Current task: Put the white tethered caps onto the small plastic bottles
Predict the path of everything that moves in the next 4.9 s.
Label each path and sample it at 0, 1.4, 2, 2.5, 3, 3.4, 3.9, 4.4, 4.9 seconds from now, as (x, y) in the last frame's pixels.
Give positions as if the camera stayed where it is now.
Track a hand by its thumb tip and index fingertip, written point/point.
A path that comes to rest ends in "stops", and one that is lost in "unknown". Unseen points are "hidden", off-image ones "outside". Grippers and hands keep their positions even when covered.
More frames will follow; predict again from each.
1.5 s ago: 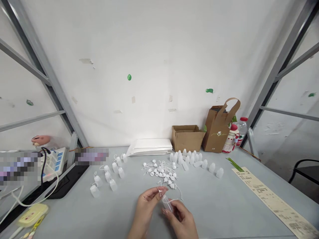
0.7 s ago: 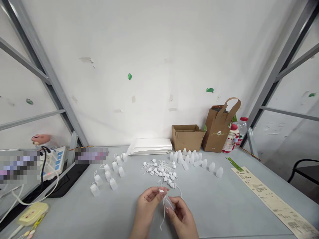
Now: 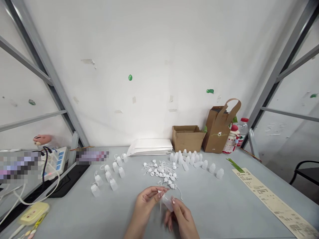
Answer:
small translucent plastic bottle: (168, 203) (161, 219) (166, 208) (166, 204) (165, 205) (165, 204) (153, 194) (104, 201) (108, 191)
white tethered cap: (161, 195) (153, 214) (159, 201) (161, 196) (160, 197) (161, 197) (151, 192) (103, 197) (107, 187)
left hand: (164, 192)/(165, 192) (158, 184)/(167, 188) (155, 188)/(156, 184) (155, 189)/(155, 188) (155, 188)/(158, 191) (158, 189)/(159, 191) (159, 194)/(155, 185) (109, 197)/(102, 192) (113, 191)/(109, 189)
right hand: (171, 199)/(165, 207) (164, 211)/(164, 227) (170, 204)/(166, 217) (171, 201)/(167, 213) (168, 202)/(168, 215) (168, 202)/(168, 216) (172, 201)/(163, 205) (170, 201)/(161, 204) (169, 202)/(161, 204)

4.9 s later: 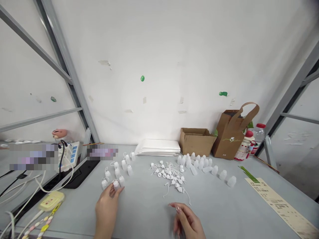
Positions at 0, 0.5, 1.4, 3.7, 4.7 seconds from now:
small translucent plastic bottle: (117, 187) (116, 190) (112, 199) (135, 162) (135, 162)
white tethered cap: (116, 183) (112, 188) (104, 206) (134, 158) (134, 158)
small translucent plastic bottle: (179, 160) (179, 160) (179, 160) (180, 159) (167, 182)
left hand: (121, 188)/(117, 185) (123, 202)/(116, 196) (108, 203)/(104, 203) (141, 193)/(142, 188) (161, 159)/(160, 161)
right hand: (178, 205)/(169, 207) (188, 184)/(187, 179) (172, 197)/(167, 194) (183, 158)/(182, 159) (164, 185)/(164, 182)

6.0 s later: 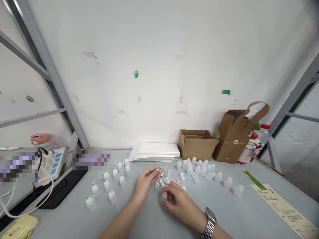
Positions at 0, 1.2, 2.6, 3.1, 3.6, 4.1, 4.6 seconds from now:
small translucent plastic bottle: (164, 198) (171, 183) (171, 186) (170, 184) (167, 185) (178, 171) (175, 174)
thin white nozzle tip: (161, 171) (167, 172) (166, 173) (167, 172) (166, 172) (178, 161) (174, 163)
left hand: (159, 169)/(159, 168) (167, 176)/(165, 172) (167, 179)/(173, 172) (165, 178)/(172, 171) (163, 178)/(170, 172) (158, 171)/(159, 169) (160, 183)/(159, 184)
right hand: (167, 202)/(162, 199) (169, 185)/(173, 189) (168, 186)/(169, 188) (167, 187)/(171, 191) (163, 189)/(170, 193) (174, 173)/(177, 181) (173, 176)/(174, 183)

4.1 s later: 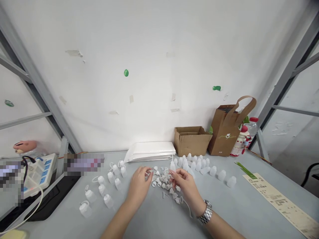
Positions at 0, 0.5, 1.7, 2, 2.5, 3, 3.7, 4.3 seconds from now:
small translucent plastic bottle: (173, 169) (170, 171) (166, 182) (168, 185) (165, 183) stops
white tethered cap: hidden (152, 178) (160, 174) (162, 177) (161, 176) stops
left hand: (153, 170)/(155, 168) (156, 182)/(156, 183) (159, 171)/(161, 170) (160, 172)/(163, 173) (161, 174)/(162, 172) (159, 172)/(159, 171) stops
right hand: (169, 171)/(172, 179) (168, 173)/(170, 180) (164, 186)/(169, 188) (165, 185)/(170, 190) (162, 186)/(169, 189) (164, 177)/(162, 189) (166, 175)/(161, 186) (163, 182)/(166, 184)

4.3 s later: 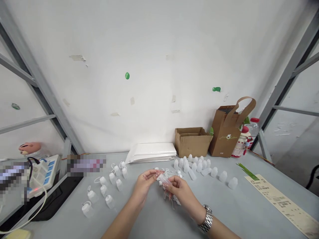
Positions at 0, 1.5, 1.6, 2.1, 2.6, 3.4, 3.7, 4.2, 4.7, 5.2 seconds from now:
left hand: (160, 173)/(161, 172) (152, 166)/(151, 162) (151, 166)/(151, 162) (153, 169)/(155, 166) (149, 169)/(149, 165) (154, 169)/(157, 169) (155, 169)/(156, 169) (155, 169)/(157, 170) (156, 169)/(157, 169) (157, 172)/(158, 173)
right hand: (164, 183)/(167, 185) (169, 176)/(169, 183) (167, 179)/(167, 185) (166, 182)/(165, 186) (167, 179)/(167, 185) (169, 179)/(168, 183) (169, 180)/(167, 184) stops

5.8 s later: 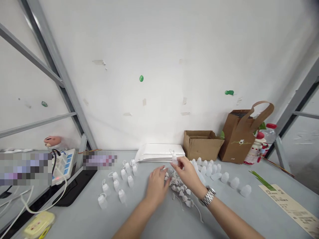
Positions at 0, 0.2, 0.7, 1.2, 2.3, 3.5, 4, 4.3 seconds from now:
small translucent plastic bottle: (175, 162) (153, 162) (141, 167) stops
white tethered cap: (174, 158) (152, 158) (140, 163) stops
small translucent plastic bottle: hidden hidden hidden (186, 164) (168, 200) (176, 176) (176, 177) (179, 176)
thin white nozzle tip: hidden hidden hidden hidden (155, 174) (169, 172) (172, 170) (177, 170)
left hand: (171, 177)/(170, 169) (180, 193)/(179, 174) (176, 190)/(176, 173) (171, 180)/(169, 170) (153, 180)/(156, 179) (167, 172)/(169, 170) (168, 176)/(171, 170) (168, 174)/(171, 168)
right hand: (173, 163)/(174, 165) (150, 164)/(153, 164) (141, 168)/(143, 164) (185, 163)/(186, 162) (169, 206)/(165, 200) (174, 178)/(172, 179) (175, 179)/(173, 179) (177, 176)/(175, 178)

